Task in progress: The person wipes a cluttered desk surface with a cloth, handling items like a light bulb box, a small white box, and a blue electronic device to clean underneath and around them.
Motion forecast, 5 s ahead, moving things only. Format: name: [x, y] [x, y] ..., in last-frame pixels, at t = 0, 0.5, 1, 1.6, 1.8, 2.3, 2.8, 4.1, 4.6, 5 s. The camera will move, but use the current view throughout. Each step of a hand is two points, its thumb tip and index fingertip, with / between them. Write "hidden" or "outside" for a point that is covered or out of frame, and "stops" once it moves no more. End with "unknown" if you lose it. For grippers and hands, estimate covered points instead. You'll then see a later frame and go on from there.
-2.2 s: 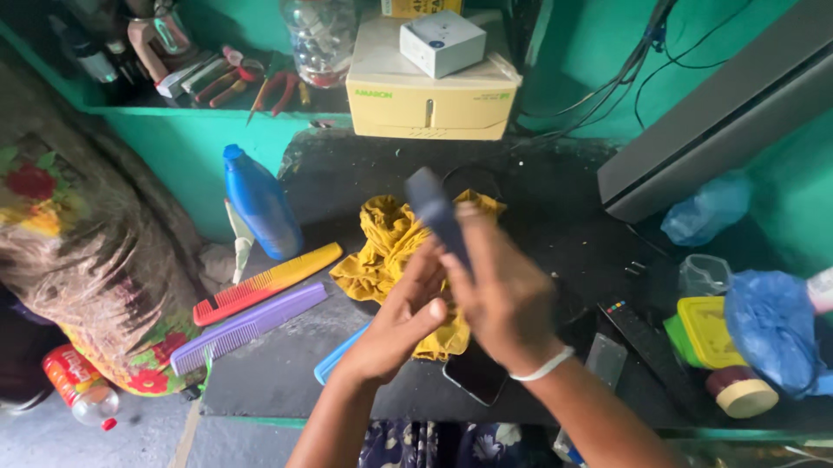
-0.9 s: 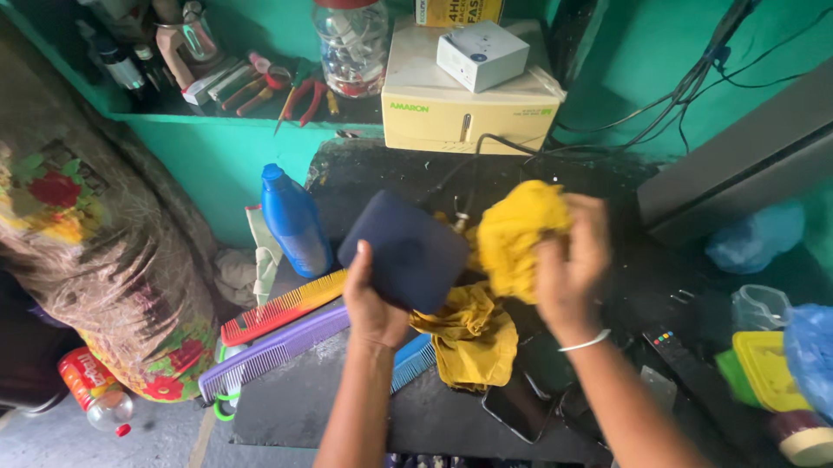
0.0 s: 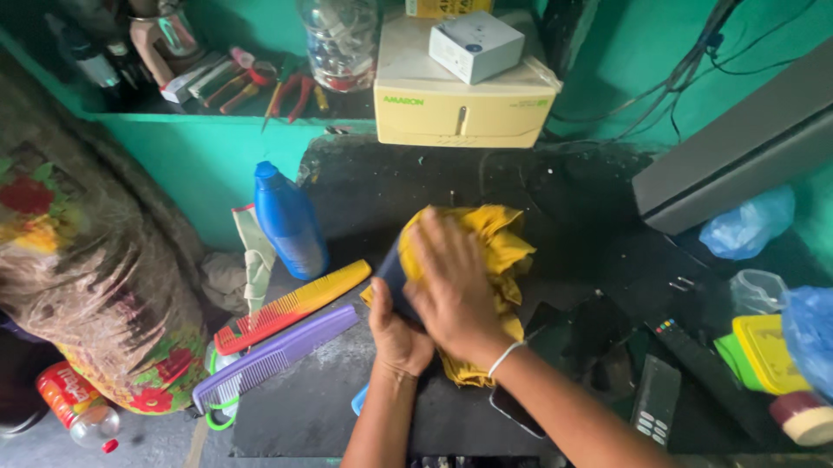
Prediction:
dark blue set-top box: [397, 276] [421, 280] [411, 279] [483, 306] [479, 303] [464, 312] [501, 325] stops
yellow cloth: [484, 266] [501, 301] [551, 284] [578, 278] stops
thin black power cable: hidden hidden [542, 187] [450, 198] [446, 197] [466, 188] [495, 264] [488, 267] [491, 265] [488, 274]
thick black cables: [477, 158] [479, 165] [469, 157] hidden hidden hidden [491, 192] stops
left hand: [375, 281]/[412, 252] [354, 283]/[397, 252] [338, 297]/[383, 247] [488, 347]/[491, 294] [484, 345]/[487, 299] [435, 272]/[421, 238] [501, 278]/[488, 247] [484, 258]/[473, 271] [492, 271]/[480, 252] [481, 277]/[482, 268]
right hand: [408, 284]/[419, 226] [522, 264]/[532, 253] [602, 241]/[622, 222] [445, 187]/[444, 184] [446, 211]/[460, 200] [483, 196]/[477, 194] [511, 268]/[502, 263] [499, 271]/[494, 269] [505, 262]/[499, 262] [494, 279]/[488, 273]

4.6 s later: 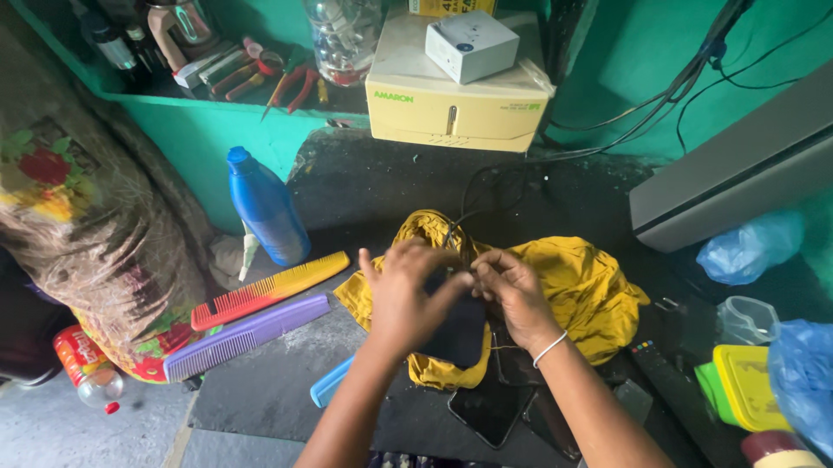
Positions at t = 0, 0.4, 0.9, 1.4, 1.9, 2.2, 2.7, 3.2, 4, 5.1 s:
dark blue set-top box: [458, 328] [458, 328] [436, 316] [410, 284] [414, 285] [413, 288] [412, 288] [414, 290] [407, 284] [481, 393]
yellow cloth: [553, 289] [553, 289] [553, 289] [553, 289] [553, 289] [553, 289] [553, 289] [553, 289] [553, 289] [461, 279]
thin black power cable: [469, 269] [461, 278] [470, 266] [483, 238] [478, 225] [458, 245] [447, 256] [444, 260] [426, 243] [465, 294]
thick black cables: [466, 195] [466, 195] [466, 195] [470, 180] [489, 168] [509, 162] [511, 162] [513, 162] [495, 149] [498, 253]
left hand: [456, 274]/[447, 254] [448, 279]/[450, 271] [424, 316]/[392, 286] [412, 286]/[396, 252] [420, 315]/[417, 267] [409, 318]/[414, 269] [406, 319]/[412, 273] [406, 321]/[412, 273] [410, 313]/[411, 268] [471, 344]/[491, 316]
right hand: [479, 267]/[474, 266] [465, 283]/[460, 277] [478, 275]/[472, 262] [484, 249]/[480, 236] [481, 225]/[478, 216] [465, 248]/[459, 236] [455, 252]/[446, 248] [455, 255]/[442, 252] [434, 241]/[421, 234] [534, 296]/[542, 272]

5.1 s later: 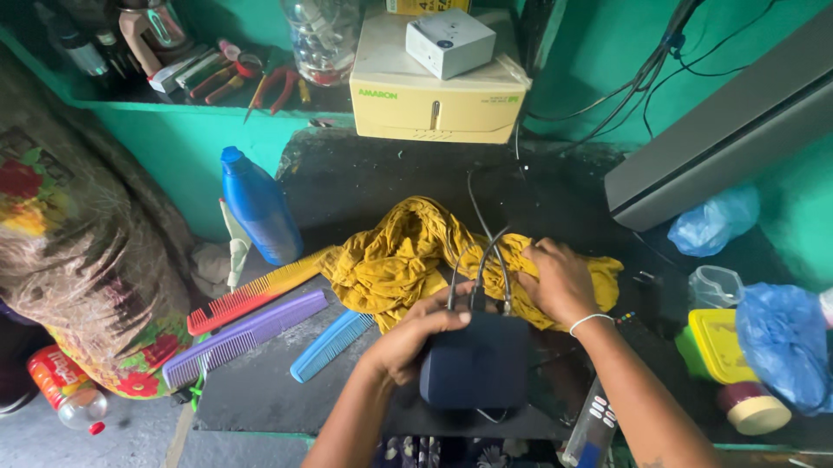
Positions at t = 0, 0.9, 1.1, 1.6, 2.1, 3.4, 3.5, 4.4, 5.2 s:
dark blue set-top box: [475, 361] [428, 278] [442, 279] [440, 275] [417, 279] [447, 279] [446, 279] [370, 291] [386, 301]
yellow cloth: [449, 264] [508, 248] [491, 240] [481, 243] [462, 249] [471, 218] [476, 214] [390, 255] [405, 263]
thin black power cable: [454, 276] [356, 227] hidden hidden hidden hidden hidden [375, 174] [379, 174]
thick black cables: [484, 234] [379, 144] [387, 146] [380, 142] [380, 142] [383, 128] [381, 133] [368, 144] [375, 150]
left hand: [463, 318]/[480, 294] [384, 220]/[382, 198] [389, 224]/[393, 209] [378, 230]/[392, 214] [379, 230]/[392, 213] [369, 224]/[392, 208] [364, 223]/[388, 209] [353, 228]/[398, 212] [359, 227]/[405, 214]
right hand: [519, 276]/[525, 253] [552, 237]/[561, 223] [522, 240]/[525, 209] [425, 226]/[438, 199] [403, 257]/[406, 229] [468, 217]/[460, 214] [473, 227]/[461, 218] [395, 283]/[395, 245] [405, 274]/[403, 247]

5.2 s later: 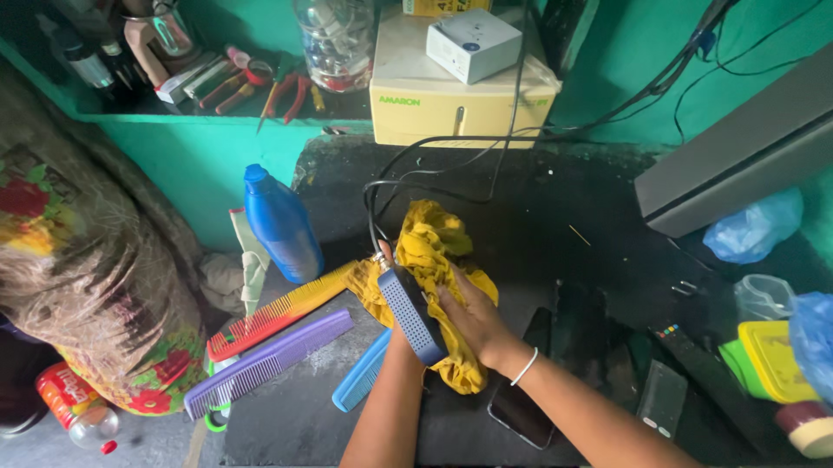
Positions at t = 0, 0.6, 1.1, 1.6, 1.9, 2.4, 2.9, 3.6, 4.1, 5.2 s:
dark blue set-top box: [413, 316] [414, 313] [411, 296] [411, 267] [426, 253] [434, 249] [451, 253] [449, 244] [467, 249] [463, 240]
yellow cloth: [440, 279] [442, 276] [465, 313] [451, 277] [466, 295] [470, 303] [526, 195] [480, 312] [507, 308] [498, 289]
thick black cables: [396, 157] [399, 151] [396, 150] [401, 150] [391, 149] [396, 149] [400, 147] [393, 150] [391, 140] [385, 141]
left hand: [381, 239]/[428, 224] [381, 238]/[429, 222] [381, 238]/[408, 253] [378, 242]/[412, 244] [377, 237]/[410, 227] [400, 232]/[411, 237] [409, 234]/[414, 248] [404, 232]/[405, 245] [410, 237]/[431, 230] [411, 239]/[430, 231]
right hand: [438, 291]/[432, 261] [443, 291]/[435, 268] [480, 323]/[467, 302] [463, 323]/[477, 261] [484, 280]/[487, 249] [474, 287]/[471, 256] [553, 158]/[580, 144] [481, 353]/[466, 326] [441, 309]/[431, 263] [444, 283]/[431, 254]

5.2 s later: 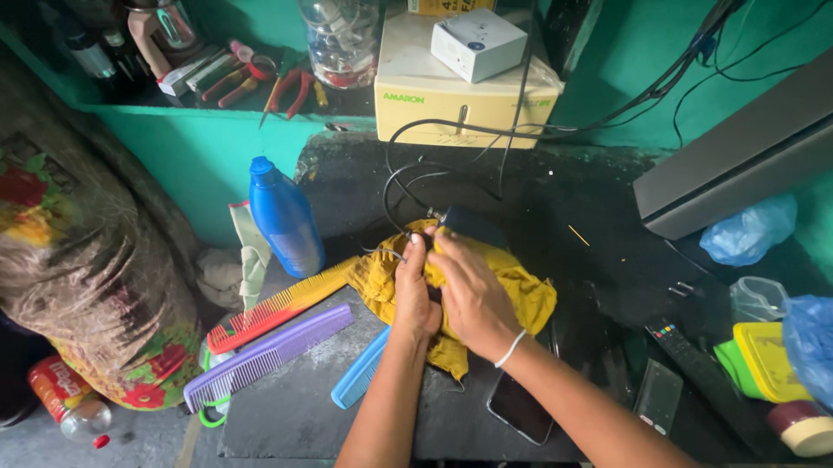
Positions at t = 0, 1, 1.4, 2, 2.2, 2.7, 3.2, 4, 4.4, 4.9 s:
dark blue set-top box: [466, 241] [468, 250] [461, 252] [451, 255] [454, 248] [452, 230] [454, 261] [471, 272] [575, 316] [533, 293]
yellow cloth: [501, 289] [496, 292] [496, 271] [487, 279] [510, 284] [485, 273] [485, 260] [490, 246] stops
thin black power cable: [410, 182] [415, 183] [412, 181] [412, 181] [409, 180] [409, 181] [405, 175] [421, 172] [463, 204] [457, 129]
thick black cables: [391, 140] [397, 140] [390, 138] [388, 137] [378, 136] [377, 138] [384, 131] [400, 132] [442, 183] [471, 98]
left hand: [415, 238]/[433, 231] [388, 235]/[429, 227] [416, 234]/[430, 228] [409, 234]/[419, 231] [393, 234]/[411, 231] [394, 234]/[414, 231] [402, 233]/[421, 233] [399, 235]/[424, 227] [383, 240]/[435, 217] [495, 179]/[471, 128]
right hand: [447, 283]/[435, 253] [441, 321]/[427, 288] [442, 252]/[434, 226] [481, 216]/[482, 207] [508, 229]/[509, 216] [415, 302]/[416, 268] [465, 201]/[467, 195] [508, 261]/[498, 233] [615, 276]/[584, 258] [569, 269]/[550, 248]

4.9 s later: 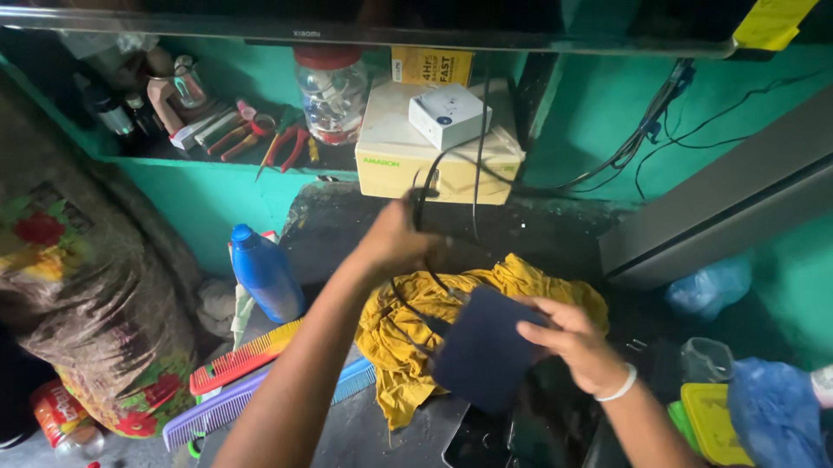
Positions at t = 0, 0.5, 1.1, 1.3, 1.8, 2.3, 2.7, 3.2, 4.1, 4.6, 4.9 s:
dark blue set-top box: [489, 350] [414, 240] [472, 223] [476, 205] [478, 175] [470, 136] [469, 120] [489, 115] [484, 130] [463, 260] [466, 262]
small white box: [449, 116] [449, 116] [449, 116] [449, 116] [449, 116] [449, 116] [449, 116] [390, 100] [430, 151] hidden hidden
thin black power cable: [419, 195] [506, 131] [407, 179] [407, 191] [413, 174] [402, 134] [408, 97] [419, 98] [408, 88] [389, 159] [385, 175]
thick black cables: [432, 169] [498, 109] [437, 155] [439, 137] [435, 113] [414, 103] [426, 80] [445, 74] [445, 78] [429, 124] [422, 133]
left hand: [451, 243]/[434, 193] [490, 116]/[473, 113] [448, 49]/[456, 63] [441, 60]/[450, 59] [411, 33]/[412, 34] [389, 11]/outside [411, 116]/[402, 89] [412, 119]/[377, 77] [443, 187]/[411, 108] [463, 296]/[403, 227] [462, 307]/[405, 233]
right hand: [522, 329]/[509, 305] [489, 246]/[482, 236] [521, 95]/[521, 95] [492, 91]/[502, 80] [502, 105]/[509, 85] [496, 94]/[500, 90] [492, 73]/[497, 66] [516, 70]/[521, 72] [519, 92]/[521, 93] [498, 229]/[505, 224] [511, 266]/[502, 257]

